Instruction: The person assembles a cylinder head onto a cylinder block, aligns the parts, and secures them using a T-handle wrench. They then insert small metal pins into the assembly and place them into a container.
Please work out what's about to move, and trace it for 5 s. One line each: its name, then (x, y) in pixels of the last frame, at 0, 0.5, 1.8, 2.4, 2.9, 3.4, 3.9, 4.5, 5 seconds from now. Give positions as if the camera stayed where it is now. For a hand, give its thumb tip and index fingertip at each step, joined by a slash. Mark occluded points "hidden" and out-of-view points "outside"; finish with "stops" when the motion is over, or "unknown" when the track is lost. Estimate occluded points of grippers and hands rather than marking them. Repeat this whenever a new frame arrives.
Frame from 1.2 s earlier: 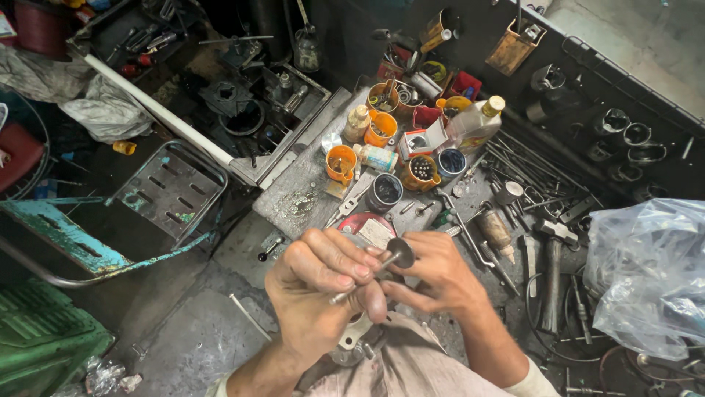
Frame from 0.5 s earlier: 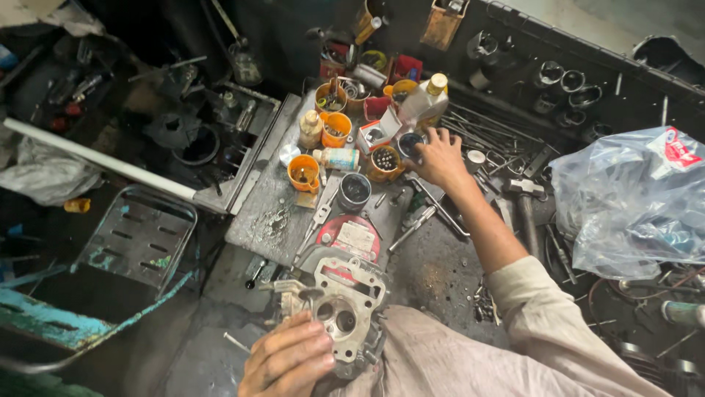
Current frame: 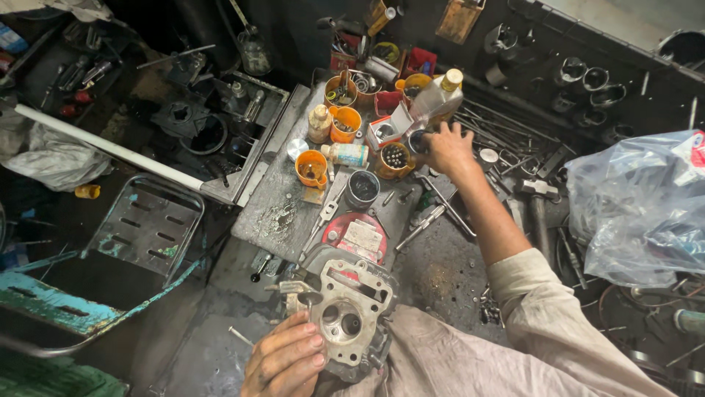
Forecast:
metal engine valve: (310, 308) (309, 308) (307, 299) (361, 284) (342, 277) (376, 283) (359, 281) (361, 283) (362, 288)
left hand: (330, 346)/(318, 354) (328, 350)/(318, 357) (319, 318)/(307, 317) (374, 310)/(359, 310) (354, 292)/(330, 307) (386, 293)/(357, 309) (371, 293)/(338, 308) (373, 306)/(341, 311) (375, 312)/(340, 314)
right hand: (414, 163)/(422, 145) (412, 165)/(422, 149) (452, 196)/(370, 183) (475, 267)/(384, 226) (428, 303)/(383, 236) (468, 274)/(395, 220) (390, 293)/(379, 246) (453, 302)/(394, 244) (414, 326)/(403, 223)

